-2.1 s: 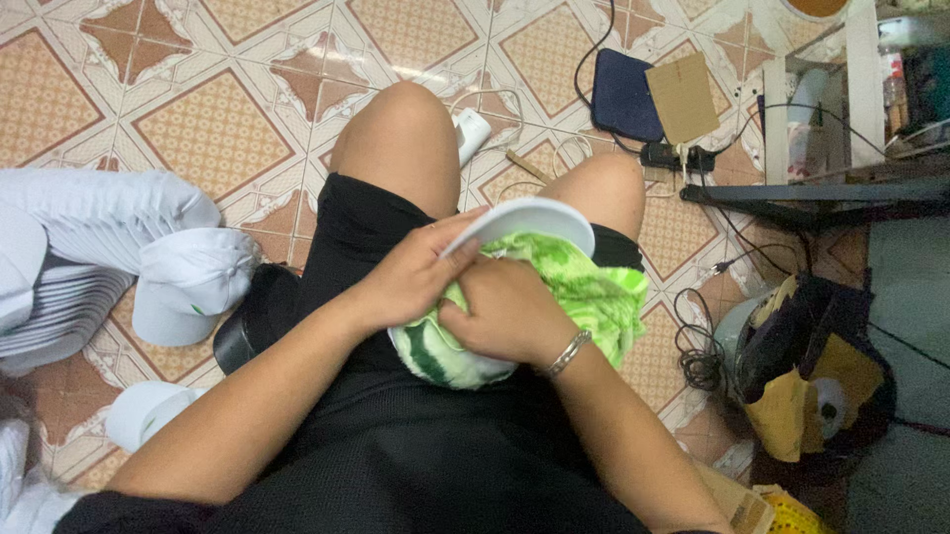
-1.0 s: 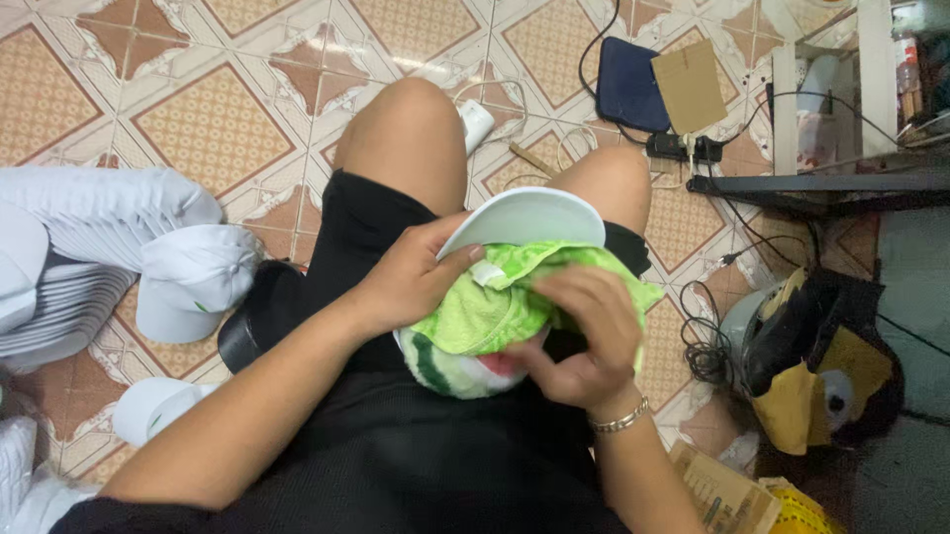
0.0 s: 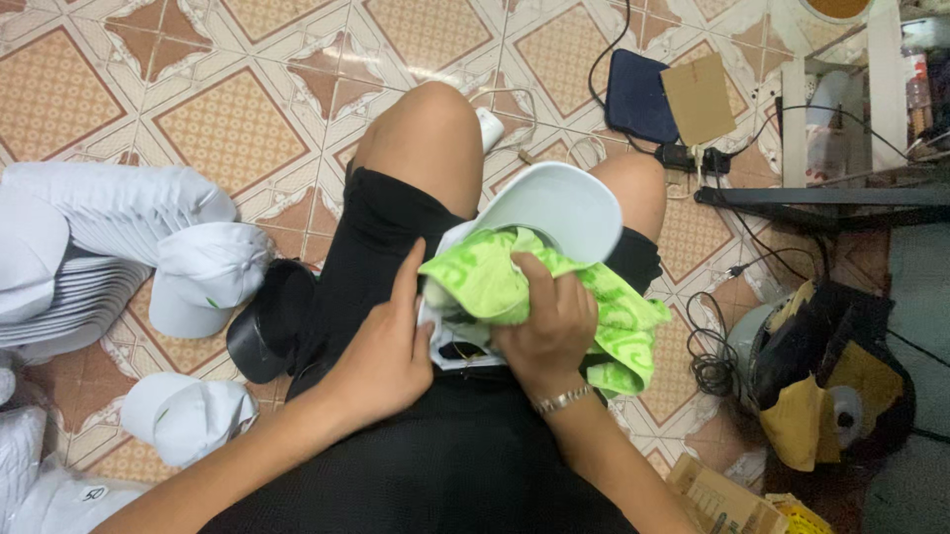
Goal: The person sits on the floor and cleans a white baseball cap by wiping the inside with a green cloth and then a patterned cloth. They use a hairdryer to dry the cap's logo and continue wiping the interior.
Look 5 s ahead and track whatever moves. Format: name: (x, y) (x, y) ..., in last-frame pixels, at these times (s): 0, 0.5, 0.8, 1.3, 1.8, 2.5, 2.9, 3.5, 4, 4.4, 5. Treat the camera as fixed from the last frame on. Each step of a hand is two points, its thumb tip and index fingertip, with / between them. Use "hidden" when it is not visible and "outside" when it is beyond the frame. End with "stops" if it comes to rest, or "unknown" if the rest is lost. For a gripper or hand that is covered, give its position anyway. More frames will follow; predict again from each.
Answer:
white baseball cap with green sprout logo: (527, 225) (528, 226) (535, 225) (536, 218) (540, 220) (552, 218) (551, 213) (594, 248) (550, 211) (539, 212) (532, 218)
green patterned towel: (534, 289) (538, 297) (541, 290) (541, 280) (523, 275) (574, 291) (549, 270) (599, 322) (537, 262) (482, 254) (569, 290)
watermelon plush ball: (468, 329) (480, 355) (485, 356) (494, 343) (494, 341) (530, 343) (514, 343) (491, 329) (483, 314) stops
left hand: (430, 326)/(413, 238) (478, 278)/(468, 199) (479, 266)/(498, 192) (480, 268)/(494, 191) (472, 276)/(500, 199) (574, 349)/(582, 283) (537, 329)/(537, 289) (578, 235)/(572, 220) (532, 192)/(543, 135) (470, 255)/(493, 217) (468, 252)/(491, 199)
right hand: (477, 284)/(520, 251) (447, 381)/(490, 272) (470, 338)/(509, 230) (534, 315)/(552, 259) (477, 326)/(490, 247) (595, 270)/(606, 255) (556, 302)/(560, 253) (523, 304)/(520, 289) (530, 300)/(551, 250) (514, 267)/(504, 243) (582, 321)/(616, 279)

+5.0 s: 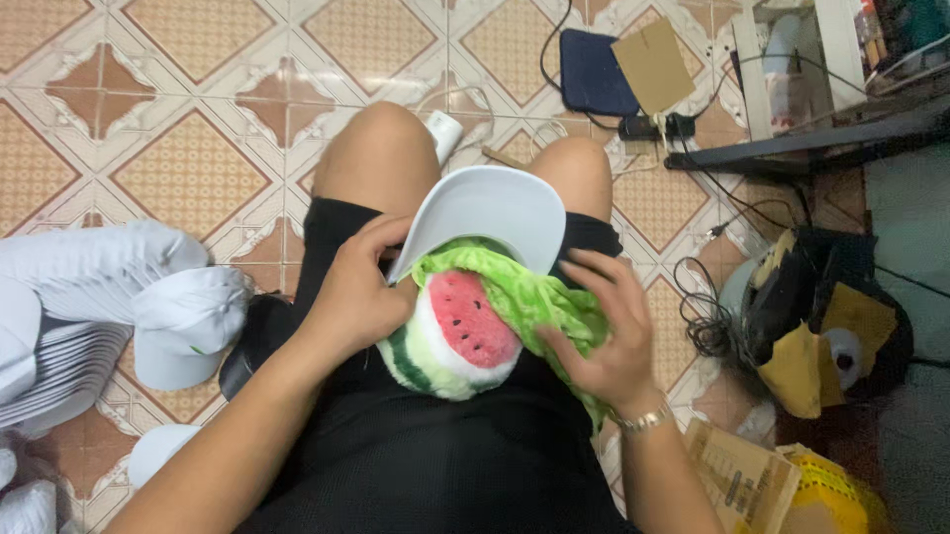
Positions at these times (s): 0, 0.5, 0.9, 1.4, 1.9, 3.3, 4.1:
white baseball cap with green sprout logo: (478, 230) (495, 226) (504, 226) (512, 226) (502, 230) (480, 235) (465, 240)
green patterned towel: (527, 297) (550, 313) (538, 309) (535, 322) (528, 319) (442, 359) (445, 360)
watermelon plush ball: (450, 335) (491, 353) (487, 344) (491, 342) (459, 319) (400, 344) (405, 363)
left hand: (419, 275)/(434, 218) (510, 346)/(557, 319) (475, 338)/(521, 309) (488, 345)/(528, 328) (470, 408)/(487, 376) (408, 312)/(409, 258) (385, 309)/(386, 311)
right hand: (545, 325)/(572, 278) (575, 351)/(570, 344) (515, 385)/(521, 327) (490, 394)/(543, 350) (461, 443)/(501, 413) (445, 355)/(440, 287) (431, 349)/(390, 313)

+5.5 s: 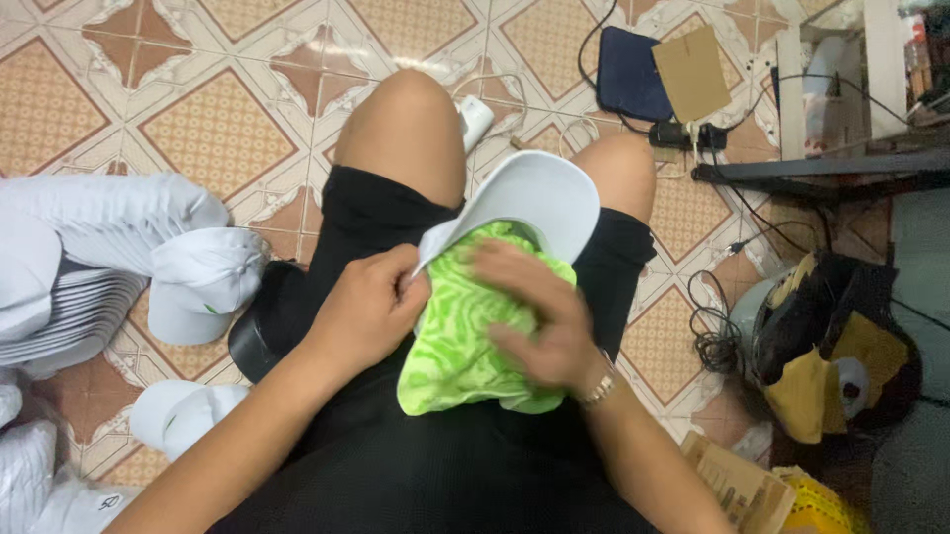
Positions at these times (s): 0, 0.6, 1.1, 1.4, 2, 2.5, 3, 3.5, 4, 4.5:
white baseball cap with green sprout logo: (512, 223) (504, 177) (505, 235) (494, 226) (493, 229) (484, 227) (495, 222) (489, 170) (479, 183) (480, 232)
green patterned towel: (478, 326) (479, 265) (503, 348) (508, 319) (486, 326) (495, 294) (513, 306) (490, 237) (496, 225) (493, 280)
left hand: (425, 271)/(407, 279) (477, 352)/(527, 250) (513, 431)/(545, 313) (546, 352)/(563, 281) (548, 296)/(563, 263) (551, 383)/(599, 299) (475, 387)/(470, 308) (489, 312)/(459, 257) (466, 331)/(455, 309) (419, 386)/(430, 374)
right hand: (481, 332)/(472, 268) (524, 325)/(570, 250) (576, 315)/(574, 245) (579, 276)/(577, 264) (589, 285)/(590, 283) (616, 261)/(599, 249) (548, 363)/(570, 314) (508, 308)/(550, 218) (509, 321)/(452, 275) (480, 396)/(450, 357)

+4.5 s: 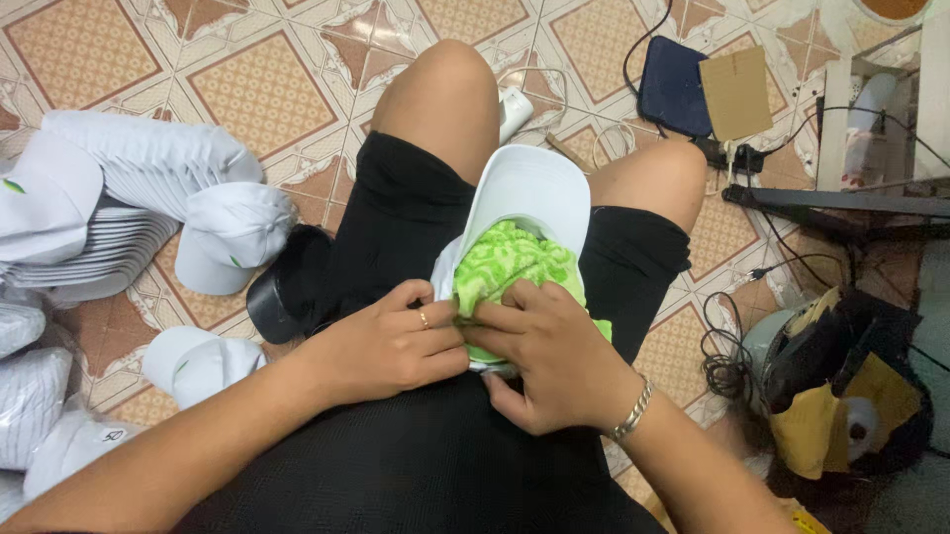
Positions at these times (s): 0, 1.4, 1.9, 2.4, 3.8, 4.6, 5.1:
white baseball cap with green sprout logo: (517, 225) (520, 223) (526, 216) (563, 202) (535, 198) (477, 293) (477, 293)
brown floral towel: hidden hidden hidden hidden (704, 305) (625, 264) (531, 307)
left hand: (441, 368)/(452, 358) (455, 359)/(463, 346) (467, 352)/(472, 335) (506, 224)/(482, 145) (515, 216)/(502, 144) (564, 231)/(608, 195) (453, 209)/(458, 219)
right hand: (499, 384)/(474, 343) (503, 325)/(506, 300) (539, 339)/(532, 292) (627, 321)/(641, 255) (627, 391)/(613, 333) (668, 288)/(666, 271) (524, 292)/(508, 232)

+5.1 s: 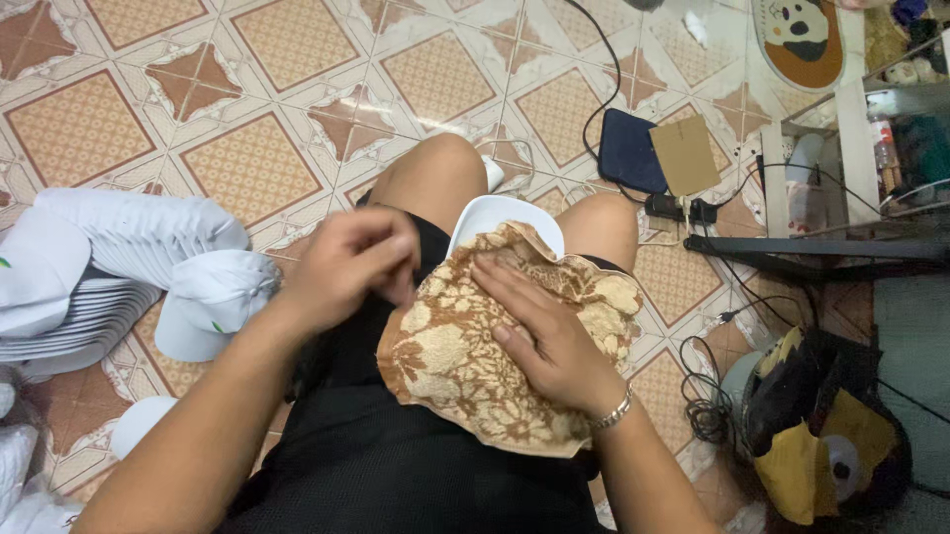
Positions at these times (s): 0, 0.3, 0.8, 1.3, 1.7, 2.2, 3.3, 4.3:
white baseball cap with green sprout logo: (502, 223) (520, 258) (528, 263) (545, 271) (526, 263) (558, 269) (514, 259) (514, 347)
brown floral towel: (505, 341) (501, 360) (509, 358) (509, 376) (515, 362) (519, 371) (531, 371) (629, 372)
left hand: (426, 252)/(433, 262) (495, 237)/(485, 251) (504, 273)/(518, 258) (514, 291)/(532, 264) (494, 262)/(500, 259) (511, 278)/(523, 253) (557, 343)/(541, 323) (429, 327)/(387, 266)
right hand: (496, 326)/(480, 272) (498, 345)/(476, 288) (501, 316)/(485, 301) (508, 344)/(502, 303) (555, 316)/(560, 283) (558, 350)/(554, 310) (573, 288)/(576, 292) (566, 385)/(583, 384)

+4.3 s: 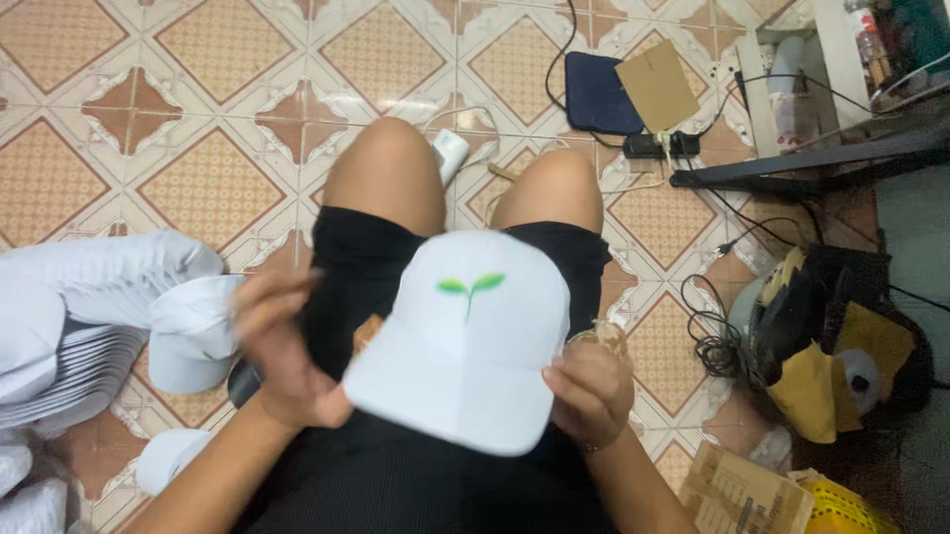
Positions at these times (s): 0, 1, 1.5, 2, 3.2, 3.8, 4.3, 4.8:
white baseball cap with green sprout logo: (468, 338) (450, 317) (446, 268) (432, 256) (427, 221) (434, 238) (434, 233) (444, 235)
green patterned towel: hidden hidden hidden hidden (398, 362) hidden hidden (429, 373)
brown floral towel: (597, 344) (475, 413) (452, 358) (430, 359) (491, 304) (462, 308) (480, 299) (462, 315)
left hand: (369, 334)/(300, 282) (420, 330)/(417, 274) (426, 331)/(379, 258) (398, 334)/(357, 324) (368, 288)/(366, 300) (371, 322)/(367, 331) (368, 317)/(366, 340) (393, 342)/(377, 358)
right hand: (535, 366)/(549, 364) (485, 324)/(497, 283) (482, 308)/(498, 289) (433, 358)/(381, 326) (402, 314)/(389, 290) (410, 364)/(364, 337) (388, 351)/(380, 324) (411, 359)/(383, 348)

